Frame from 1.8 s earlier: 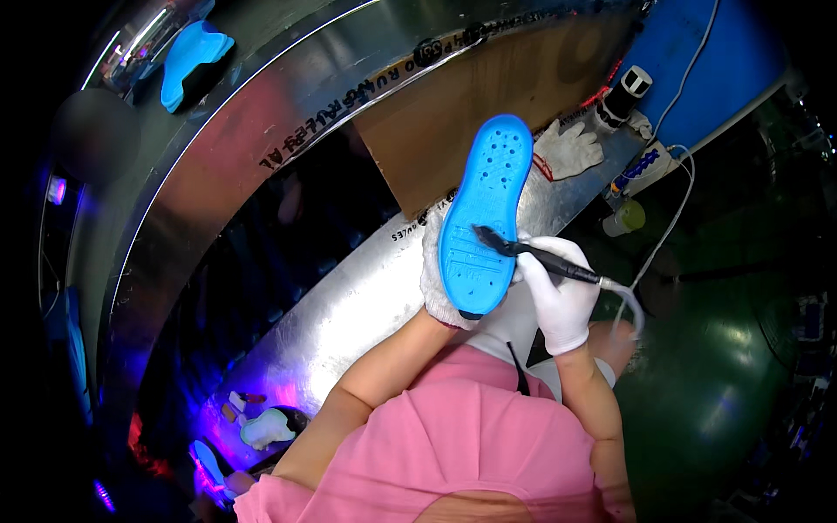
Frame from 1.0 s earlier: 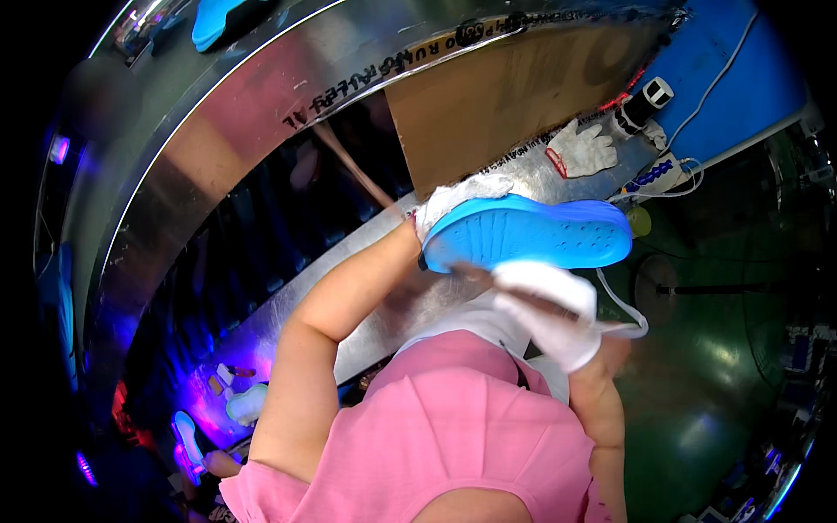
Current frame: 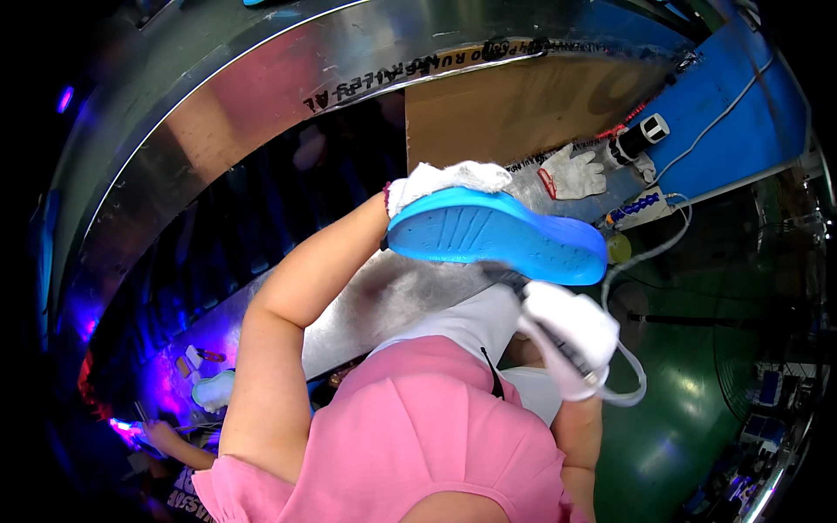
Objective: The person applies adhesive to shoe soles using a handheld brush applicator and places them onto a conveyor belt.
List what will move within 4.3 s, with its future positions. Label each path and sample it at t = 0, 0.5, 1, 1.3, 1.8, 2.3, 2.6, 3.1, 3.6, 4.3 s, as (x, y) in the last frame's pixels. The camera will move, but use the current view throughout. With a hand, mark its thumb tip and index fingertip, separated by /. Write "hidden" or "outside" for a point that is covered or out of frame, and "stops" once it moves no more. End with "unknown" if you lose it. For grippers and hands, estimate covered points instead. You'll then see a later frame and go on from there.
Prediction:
black adhesive brush with hose: (549, 327) (580, 340) (564, 298) (580, 282) (580, 280) (564, 269) (568, 279) (538, 261) (522, 261) (588, 264)
blue shoe sole: (497, 237) (475, 210) hidden hidden (170, 34) (105, 112) stops
left hand: (453, 192)/(474, 184) (429, 150)/(454, 182) (104, 140)/(190, 42) unknown
right hand: (526, 318)/(531, 303) (546, 350)/(569, 321) (550, 312)/(568, 284) (577, 293)/(585, 270) (583, 286)/(583, 265) (562, 279)/(564, 261) (567, 288)/(570, 271) (537, 270)/(541, 253) (521, 266)/(522, 248) (602, 274)/(600, 258)

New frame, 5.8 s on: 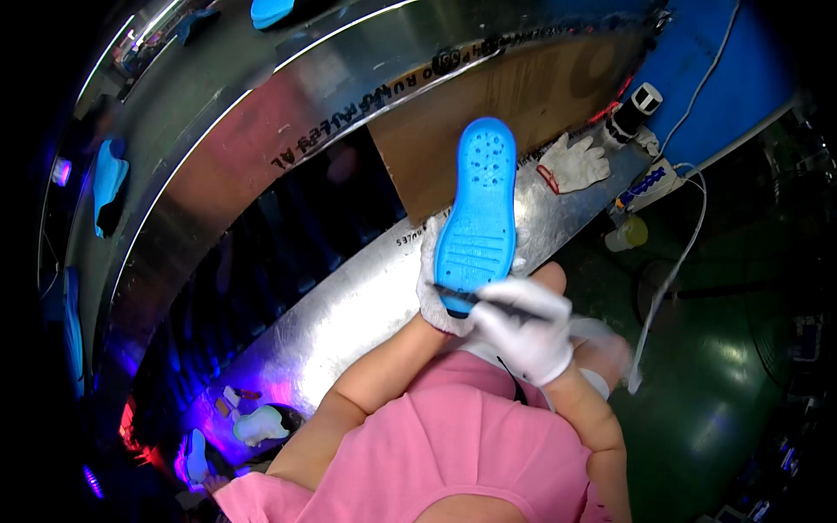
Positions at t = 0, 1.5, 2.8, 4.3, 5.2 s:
black adhesive brush with hose: (500, 306) (542, 337) (576, 301) (605, 272) (544, 250)
blue shoe sole: (477, 216) (505, 239) hidden hidden hidden
blue shoe sole: hidden hidden hidden (429, 207) (503, 240)
left hand: (430, 215)/(508, 215) (476, 202)/(497, 199) (65, 240)/(55, 232) (427, 364)/(432, 365) (452, 238)/(501, 239)
right hand: (490, 296)/(496, 284) (542, 323)/(536, 308) (571, 316)/(578, 287) (600, 271)/(601, 256) (516, 259)/(521, 250)

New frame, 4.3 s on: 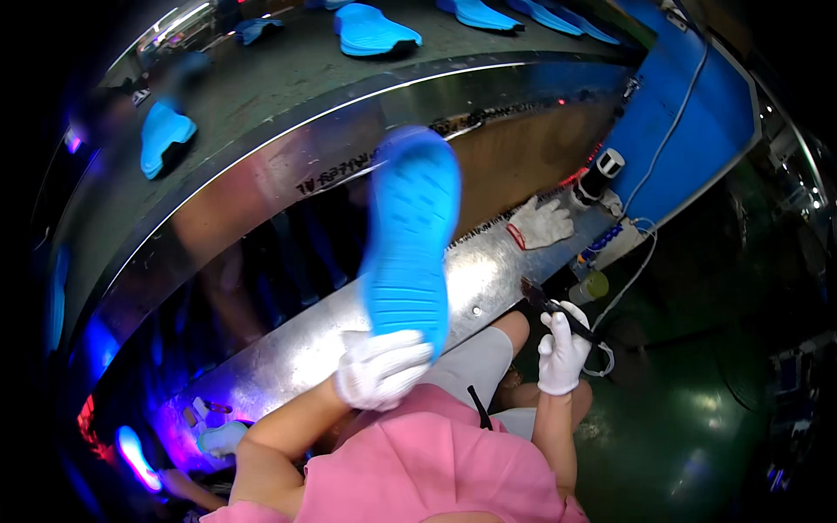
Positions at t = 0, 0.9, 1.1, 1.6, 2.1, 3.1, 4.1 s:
black adhesive brush with hose: (562, 314) (507, 293) (490, 312) (457, 358) (470, 353) (498, 342) (518, 352)
blue shoe sole: (411, 248) (473, 293) (465, 286) (464, 274) (494, 300) (477, 281) (126, 173)
left hand: (398, 386)/(403, 385) (427, 282)/(470, 285) (420, 278)/(473, 284) (408, 254)/(475, 259) (447, 246)/(480, 267) (437, 249)/(460, 237) (273, 137)/(266, 105)
right hand: (557, 313)/(559, 301) (482, 300)/(487, 293) (473, 308)/(480, 295) (456, 344)/(461, 332) (456, 359)/(454, 343) (492, 351)/(478, 336) (489, 362)/(508, 337)

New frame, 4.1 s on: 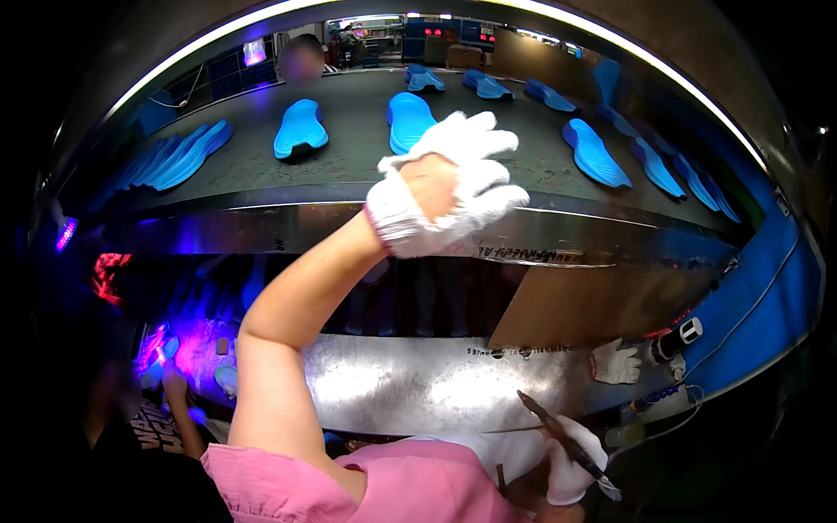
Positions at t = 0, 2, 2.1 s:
black adhesive brush with hose: (566, 442) (603, 440) (605, 439)
blue shoe sole: hidden (501, 290) (528, 319)
left hand: (496, 205)/(495, 177) (464, 425)/(482, 422) (472, 426)/(487, 423)
right hand: (543, 441)/(563, 429) (602, 436)/(608, 431) (602, 435)/(608, 430)

